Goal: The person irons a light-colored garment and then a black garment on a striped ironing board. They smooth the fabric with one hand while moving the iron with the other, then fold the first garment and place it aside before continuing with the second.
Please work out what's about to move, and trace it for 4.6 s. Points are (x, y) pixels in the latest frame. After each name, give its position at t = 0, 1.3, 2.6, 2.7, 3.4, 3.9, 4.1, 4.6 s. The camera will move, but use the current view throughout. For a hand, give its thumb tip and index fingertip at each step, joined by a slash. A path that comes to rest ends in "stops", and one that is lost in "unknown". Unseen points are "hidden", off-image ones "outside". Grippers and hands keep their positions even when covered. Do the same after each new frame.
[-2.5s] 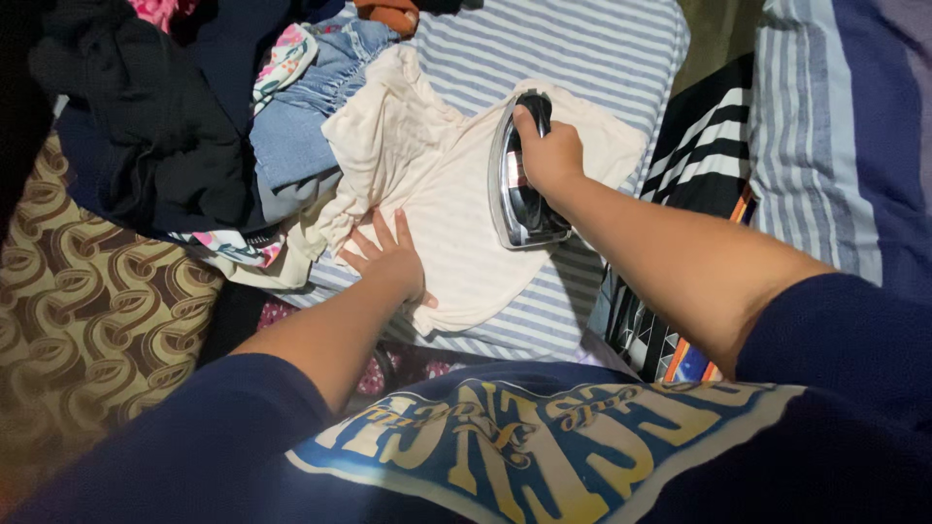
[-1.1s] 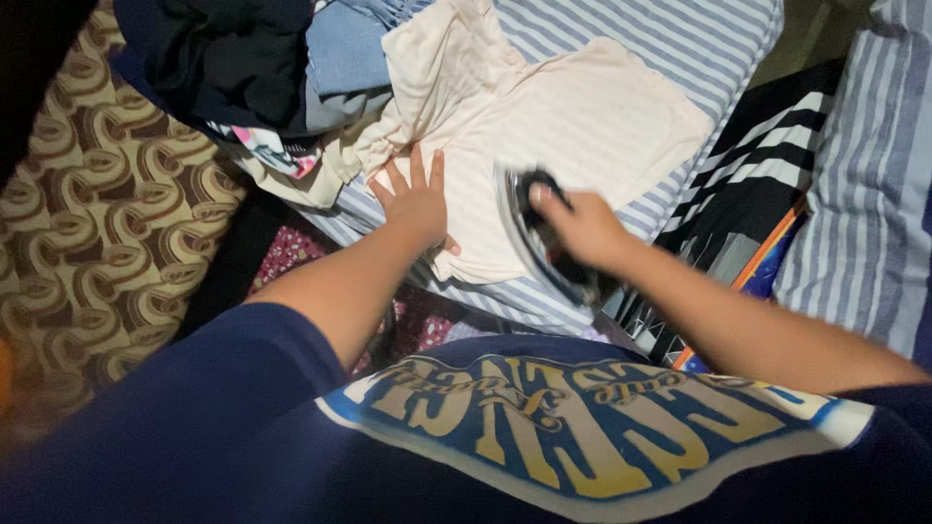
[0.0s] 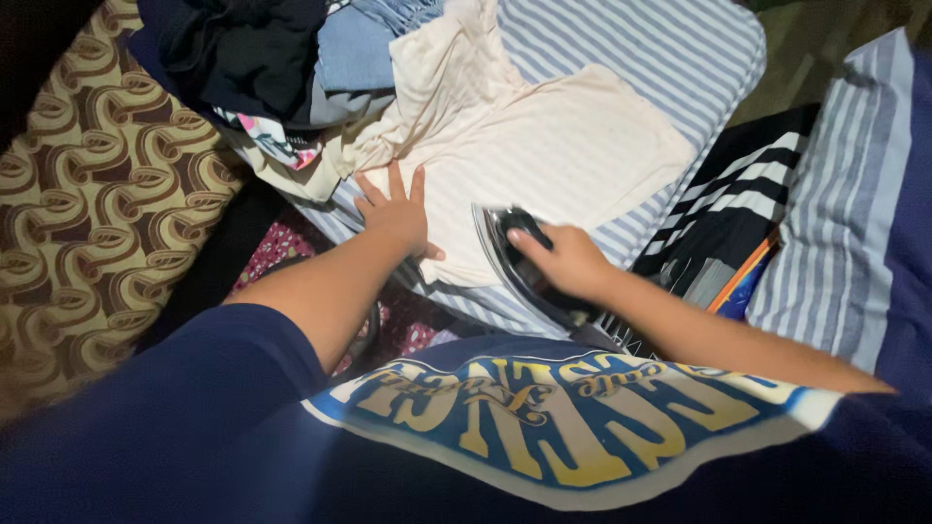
black and chrome clothes iron: (530, 268) (542, 234) (562, 241) (564, 236) (663, 167) (613, 141) (587, 223) (587, 223)
cream-colored garment: (502, 160) (506, 154) (506, 160) (506, 158) (463, 171) (445, 169) (466, 183) (449, 204)
left hand: (442, 261)/(417, 164) (450, 255)/(416, 165) (434, 198)/(376, 196) (437, 199)/(388, 203) (333, 199)/(334, 193) (404, 172)/(402, 153) (460, 197)/(467, 184) (420, 196)/(415, 187)
right hand: (515, 233)/(528, 252) (550, 179)/(557, 220) (565, 184)/(574, 217) (572, 176)/(578, 217) (663, 82)/(669, 128) (567, 59)/(604, 39) (486, 142)/(449, 122) (460, 174)/(446, 163)

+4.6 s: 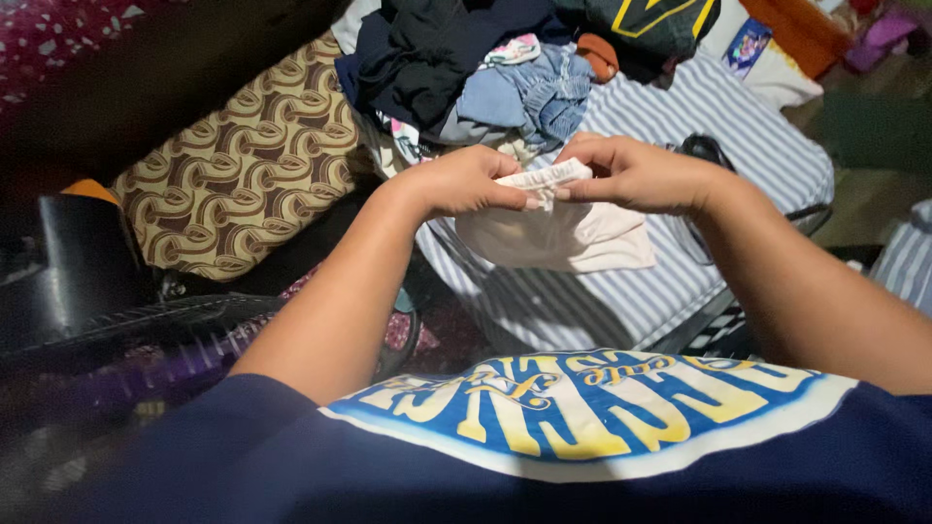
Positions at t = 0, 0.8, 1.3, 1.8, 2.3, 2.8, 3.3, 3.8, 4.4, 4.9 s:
cream-colored garment: (546, 218) (526, 191) (514, 200) (509, 200) (531, 204) (563, 235) (543, 176) (564, 141) (570, 259) (624, 63)
left hand: (526, 205)/(520, 201) (519, 117)/(544, 141) (517, 133)/(533, 149) (532, 145)/(554, 156) (550, 172)/(565, 184) (566, 200)/(569, 213) (536, 115)/(538, 129) (552, 53)/(551, 59) (518, 289)/(518, 290) unknown
right hand: (565, 194)/(553, 186) (614, 162)/(615, 158) (549, 164)/(543, 139) (576, 115)/(546, 122) (620, 133)/(611, 118) (581, 155)/(565, 156) (638, 164)/(628, 150) (676, 63)/(672, 64) (625, 300)/(624, 307) (762, 40)/(751, 42)

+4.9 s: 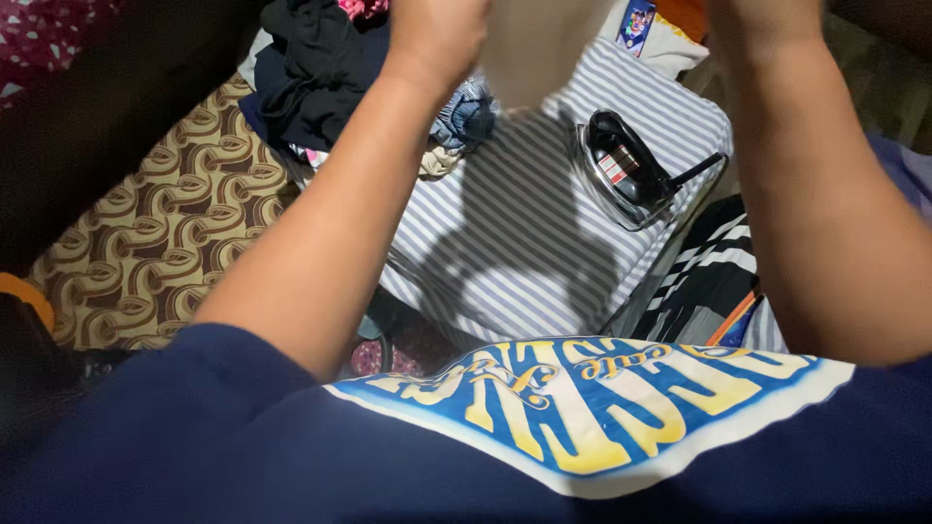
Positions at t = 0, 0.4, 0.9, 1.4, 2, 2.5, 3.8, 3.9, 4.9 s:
cream-colored garment: (539, 44) (523, 171) (528, 194) (503, 166) (466, 150) hidden (463, 12) stops
black garment: (313, 70) (313, 70) (313, 70) (313, 70) (313, 70) hidden (473, 120) (473, 126) (456, 175)
right hand: (666, 5)/(657, 8) (580, 250)/(581, 245) (584, 182)/(585, 189) (540, 221)/(553, 219) (498, 174)/(500, 179) outside (485, 107)/(467, 130) (485, 106)/(466, 128) (519, 145)/(517, 155)

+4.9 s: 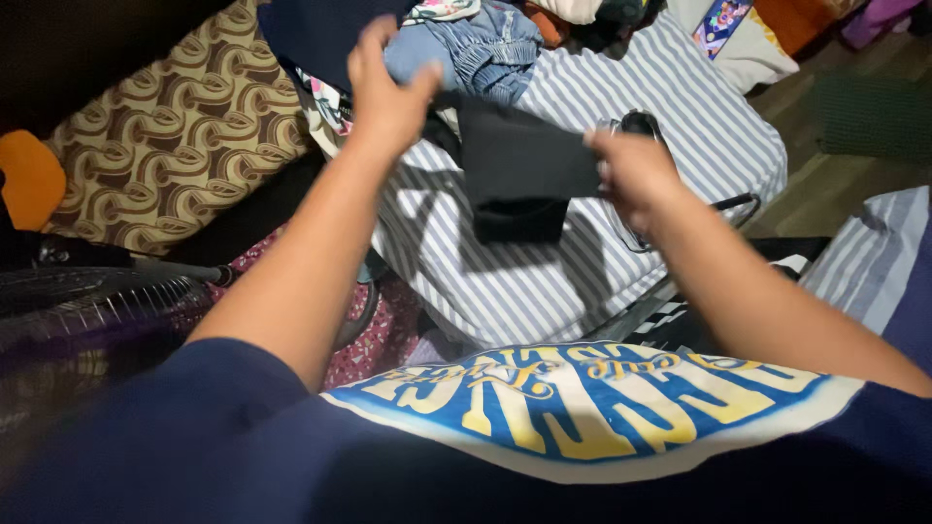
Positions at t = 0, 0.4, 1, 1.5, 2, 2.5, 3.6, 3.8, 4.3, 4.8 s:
black garment: (521, 167) (503, 184) (529, 176) (527, 162) (533, 126) (556, 62) (520, 83) (527, 19) (506, 132) (502, 150)
left hand: (433, 79)/(392, 46) (468, 213)/(461, 219) (490, 145)/(508, 159) (520, 128)/(522, 130) (441, 69)/(444, 56) outside outside/(370, 2) outside (431, 233)/(427, 226) (445, 273)/(419, 250)
right hand: (589, 139)/(583, 150) (567, 193)/(575, 191) (576, 126)/(553, 131) (555, 137)/(551, 137) (650, 94)/(655, 93) (707, 27)/(707, 18) (683, 93)/(683, 99) (701, 95)/(698, 101) (656, 166)/(652, 167) (660, 178)/(665, 174)

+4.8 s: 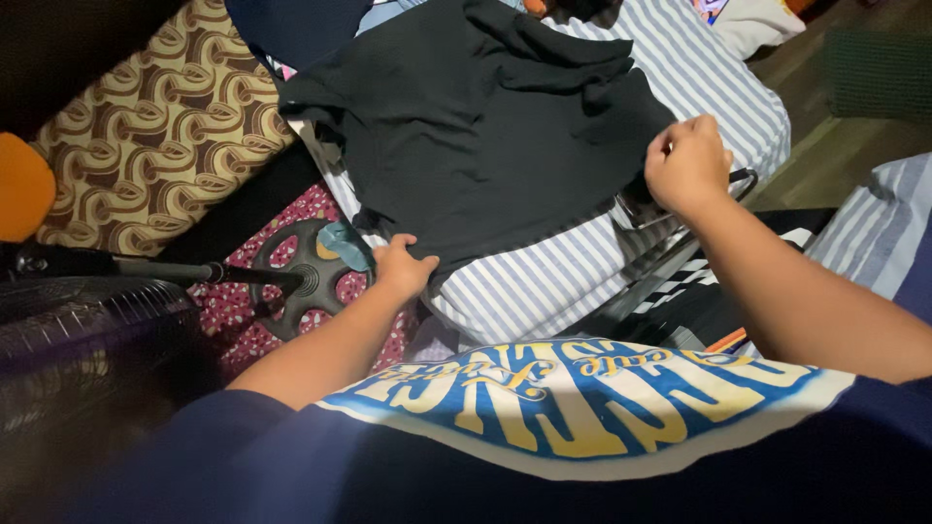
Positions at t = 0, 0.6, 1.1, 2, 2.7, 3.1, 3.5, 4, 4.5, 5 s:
black and chrome clothes iron: (641, 207) (641, 207) (641, 207) (559, 199) (555, 175) (566, 157) (565, 156) (556, 145) (561, 149) (542, 175)
black garment: (481, 131) (495, 135) (528, 162) (495, 171) (501, 172) (507, 169) (509, 165) (503, 157) (508, 150) (499, 155)
left hand: (434, 260)/(407, 236) (457, 269)/(466, 247) (476, 319)/(477, 307) (452, 262)/(407, 182) (456, 258)/(411, 180) (460, 257)/(413, 179) (460, 248)/(417, 169) (466, 255)/(440, 160) (469, 253)/(442, 157) (440, 185)/(408, 177)
right hand: (655, 151)/(660, 146) (668, 177)/(699, 178) (742, 181)/(764, 193) (544, 164)/(573, 187) (556, 146)/(569, 179) (577, 123)/(583, 166) (574, 130)/(590, 165) (569, 122)/(580, 163) (571, 119)/(581, 155) (540, 149)/(548, 185)

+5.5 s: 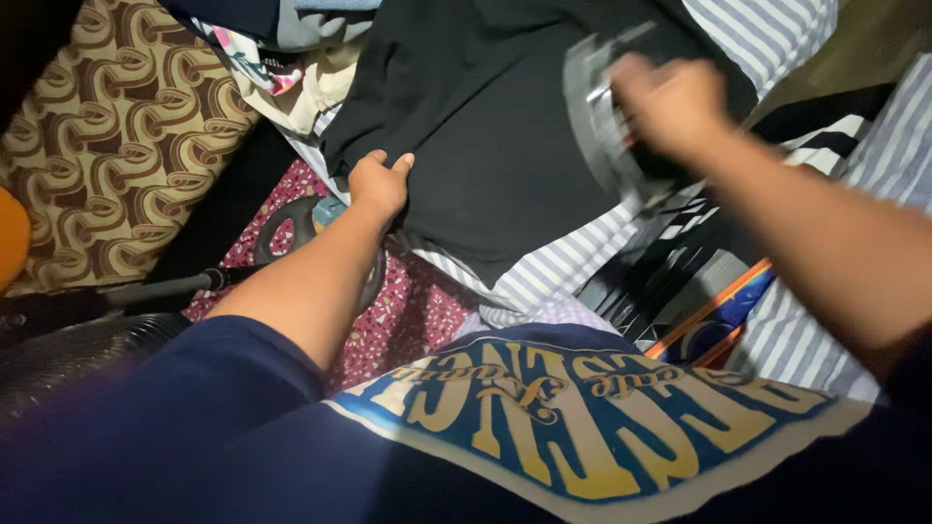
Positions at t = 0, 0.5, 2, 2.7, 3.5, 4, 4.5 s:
black and chrome clothes iron: (619, 119) (577, 185) (665, 44) (581, 167) (557, 231) (701, 97) (529, 183)
black garment: (502, 116) (511, 103) (518, 116) (521, 104) (537, 101) (518, 111) (536, 96)
left hand: (411, 158)/(380, 152) (391, 155)/(372, 151) (469, 218)/(449, 165) (470, 217)/(447, 167) (475, 221)/(452, 169) (471, 225)/(449, 171) (479, 246)/(432, 172)
right hand: (617, 73)/(642, 104) (570, 168)/(576, 170) outside (577, 108)/(591, 143) (539, 208)/(552, 217) (717, 11)/(713, 66) (492, 159)/(508, 168)

